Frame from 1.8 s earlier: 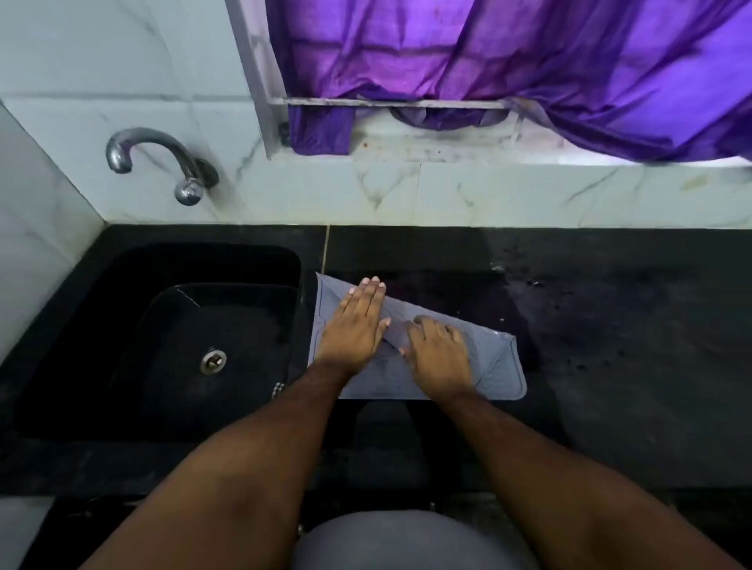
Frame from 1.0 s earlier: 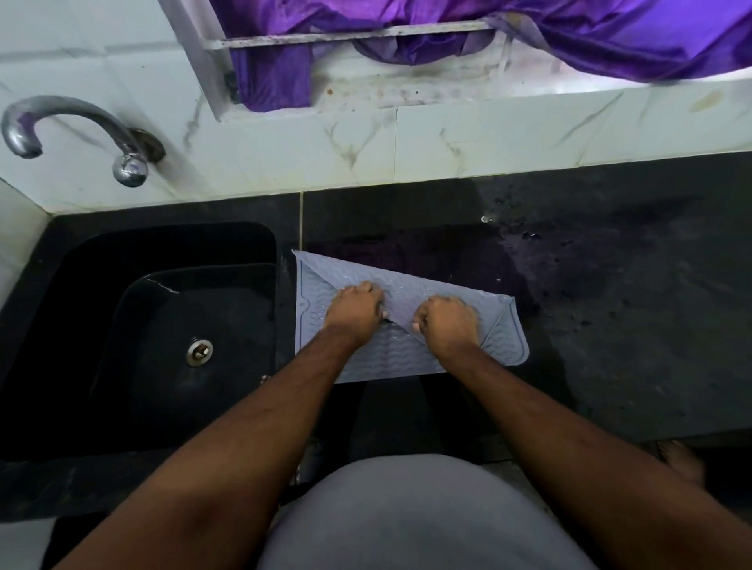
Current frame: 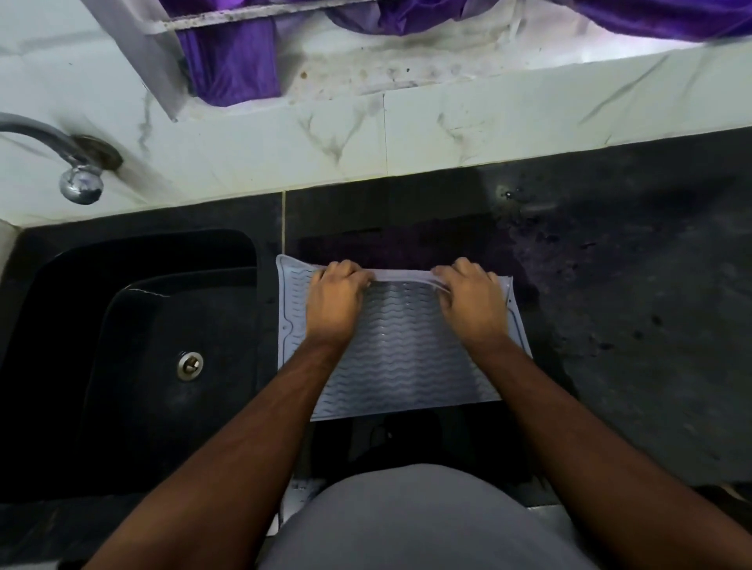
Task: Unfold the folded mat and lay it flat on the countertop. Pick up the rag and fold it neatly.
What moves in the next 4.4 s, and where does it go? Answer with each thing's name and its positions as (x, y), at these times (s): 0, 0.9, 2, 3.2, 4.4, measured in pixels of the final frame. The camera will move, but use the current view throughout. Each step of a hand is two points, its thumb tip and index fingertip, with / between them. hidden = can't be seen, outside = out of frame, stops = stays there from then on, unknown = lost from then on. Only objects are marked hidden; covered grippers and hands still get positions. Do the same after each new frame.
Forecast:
gray silicone drying mat: (402, 334) (397, 319) (405, 316) stops
black-and-white checkered rag: hidden hidden (257, 459) (192, 397) (338, 317)
left hand: (359, 284)/(368, 276) (357, 265)/(352, 254) (222, 414)/(217, 394) (160, 324)/(161, 349) (311, 273)/(317, 279)
right hand: (444, 291)/(437, 270) (418, 268)/(410, 249) (235, 428)/(238, 395) (210, 316)/(220, 333) (347, 290)/(322, 302)

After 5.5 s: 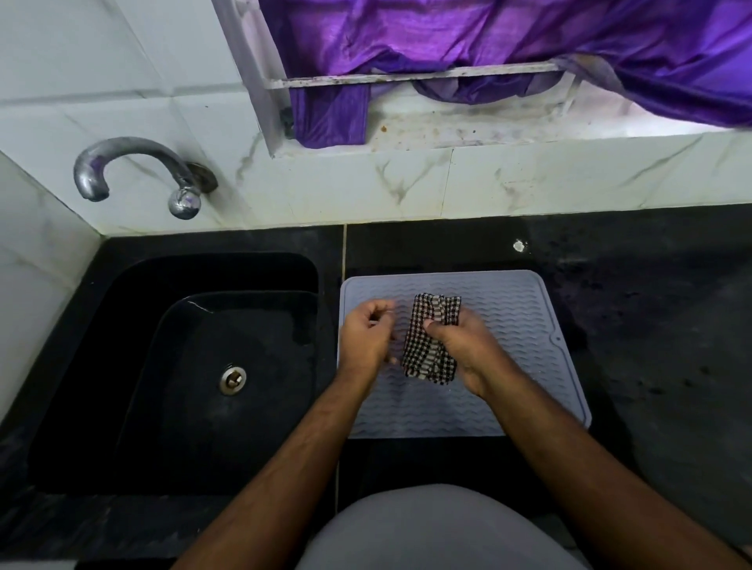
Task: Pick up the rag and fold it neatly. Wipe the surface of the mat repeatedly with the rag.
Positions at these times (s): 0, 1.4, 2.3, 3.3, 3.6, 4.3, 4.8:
black-and-white checkered rag: (432, 337) (390, 323) (389, 330) (387, 275) (368, 280) (461, 296) (396, 317)
left hand: (391, 313)/(397, 307) (331, 352)/(322, 337) (329, 343)/(316, 326) (351, 329)/(354, 307) (352, 335)/(352, 314) (349, 347)/(352, 321) (353, 352)/(346, 328)
right hand: (428, 321)/(428, 306) (369, 335)/(353, 331) (378, 344)/(362, 343) (379, 285)/(363, 284) (366, 293)/(356, 301) (460, 295)/(448, 290) (400, 322)/(369, 311)

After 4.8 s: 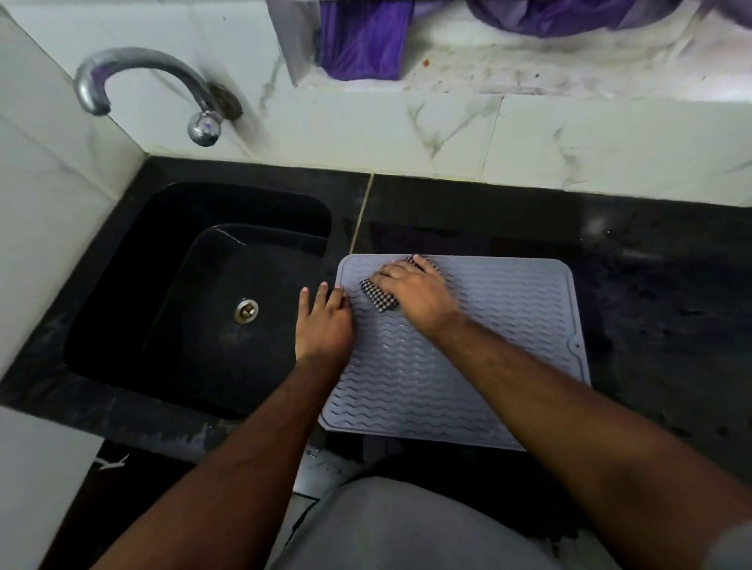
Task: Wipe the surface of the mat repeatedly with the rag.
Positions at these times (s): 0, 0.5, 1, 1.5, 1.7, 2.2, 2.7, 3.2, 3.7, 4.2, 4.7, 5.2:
gray silicone drying mat: (455, 343) (459, 347) (448, 351) (443, 354) (451, 351) stops
black-and-white checkered rag: (397, 284) (537, 280) (511, 283) (528, 258) (531, 274) (519, 284) (512, 285) (523, 298) (510, 312) (470, 320) (495, 306) (587, 340)
left hand: (343, 312)/(344, 286) (355, 314)/(347, 303) (385, 322)/(348, 310) (404, 306)/(365, 297) (448, 314)/(421, 269) (452, 343)/(439, 277) (453, 345)/(441, 277) (443, 333)/(439, 278) stops
right hand: (400, 291)/(370, 273) (542, 278)/(528, 261) (503, 284)/(519, 256) (535, 267)/(532, 233) (540, 284)/(529, 250) (524, 282)/(506, 265) (511, 283)/(518, 267) (519, 302)/(518, 281) (496, 314)/(493, 292) (450, 325)/(447, 292) (484, 311)/(476, 286) (571, 331)/(570, 325)

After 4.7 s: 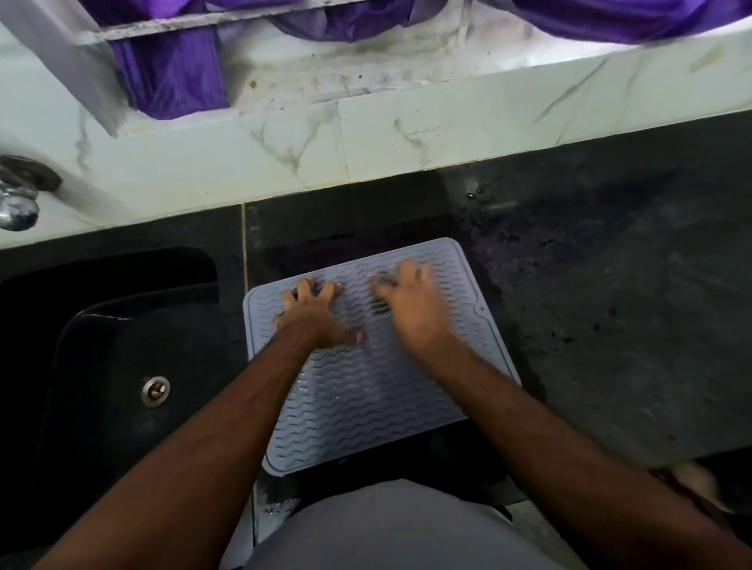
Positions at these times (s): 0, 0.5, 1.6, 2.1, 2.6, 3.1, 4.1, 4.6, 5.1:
black-and-white checkered rag: (397, 293) (480, 293) (386, 319) (451, 300) (372, 316) (342, 321) (313, 337) (311, 344) (379, 319)
left hand: (364, 340)/(337, 285) (364, 339)/(337, 287) (363, 339)/(339, 288) (363, 340)/(338, 287) (351, 335)/(322, 283) (318, 354)/(288, 310) (294, 371)/(244, 304) (274, 356)/(262, 310) (302, 365)/(281, 318)
right hand: (390, 301)/(375, 281) (465, 291)/(464, 286) (372, 332)/(357, 316) (449, 298)/(437, 280) (369, 314)/(355, 290) (347, 330)/(321, 309) (301, 355)/(277, 338) (284, 363)/(263, 352) (357, 331)/(340, 320)

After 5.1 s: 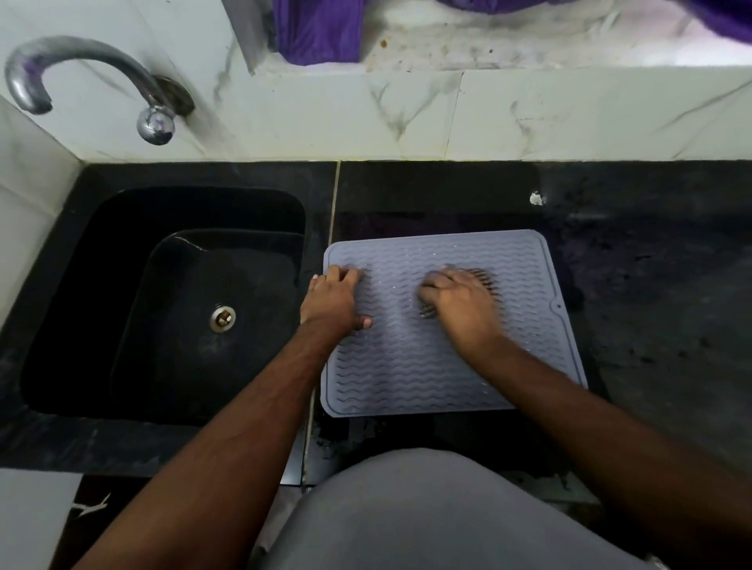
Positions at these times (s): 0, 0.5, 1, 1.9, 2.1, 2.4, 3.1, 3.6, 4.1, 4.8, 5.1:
black-and-white checkered rag: (455, 295) (485, 305) (518, 311) (530, 291) (453, 313) (547, 307) (515, 317) (458, 313) (370, 321) (377, 337) (425, 332)
left hand: (370, 322)/(359, 275) (370, 322)/(359, 271) (371, 324)/(357, 274) (371, 323)/(360, 270) (371, 323)/(360, 271) (370, 323)/(361, 268) (372, 322)/(360, 270) (370, 340)/(351, 286) (350, 361)/(334, 289) (347, 351)/(344, 288) (341, 342)/(341, 292)
right hand: (431, 301)/(416, 288) (473, 313)/(459, 292) (501, 310)/(502, 284) (525, 295)/(513, 274) (445, 320)/(427, 298) (538, 305)/(529, 287) (504, 318)/(492, 299) (440, 313)/(428, 301) (358, 331)/(351, 311) (360, 343)/(354, 331) (418, 335)/(402, 317)

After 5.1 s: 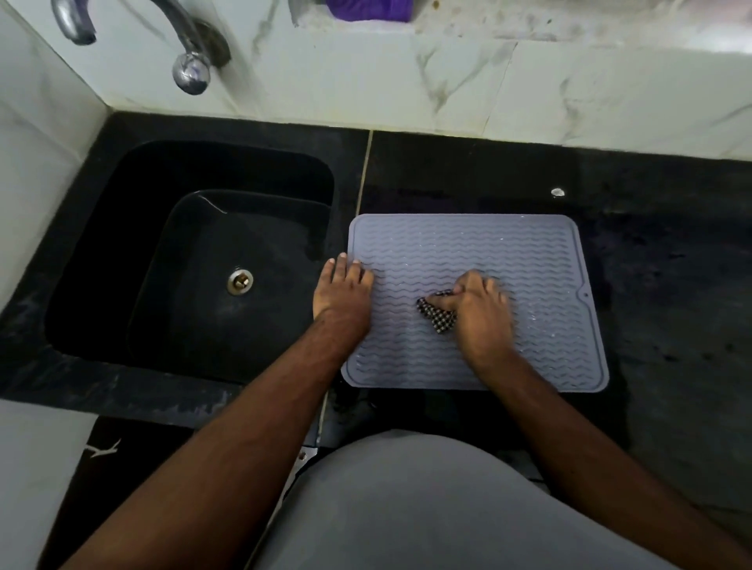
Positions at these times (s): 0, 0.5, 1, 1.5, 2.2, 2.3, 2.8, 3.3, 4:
black-and-white checkered rag: (449, 310) (427, 314) (477, 313) (537, 307) (577, 303) (570, 310) (518, 326) (481, 332) (631, 287)
left hand: (362, 313)/(366, 263) (414, 326)/(416, 266) (408, 342)/(408, 275) stops
right hand: (441, 312)/(426, 294) (415, 326)/(403, 304) (469, 315)/(456, 293) (529, 308)/(516, 284) (581, 311)/(572, 285) (569, 316)/(554, 291) (503, 331)/(508, 298) (460, 346)/(459, 314) (615, 280)/(627, 269)

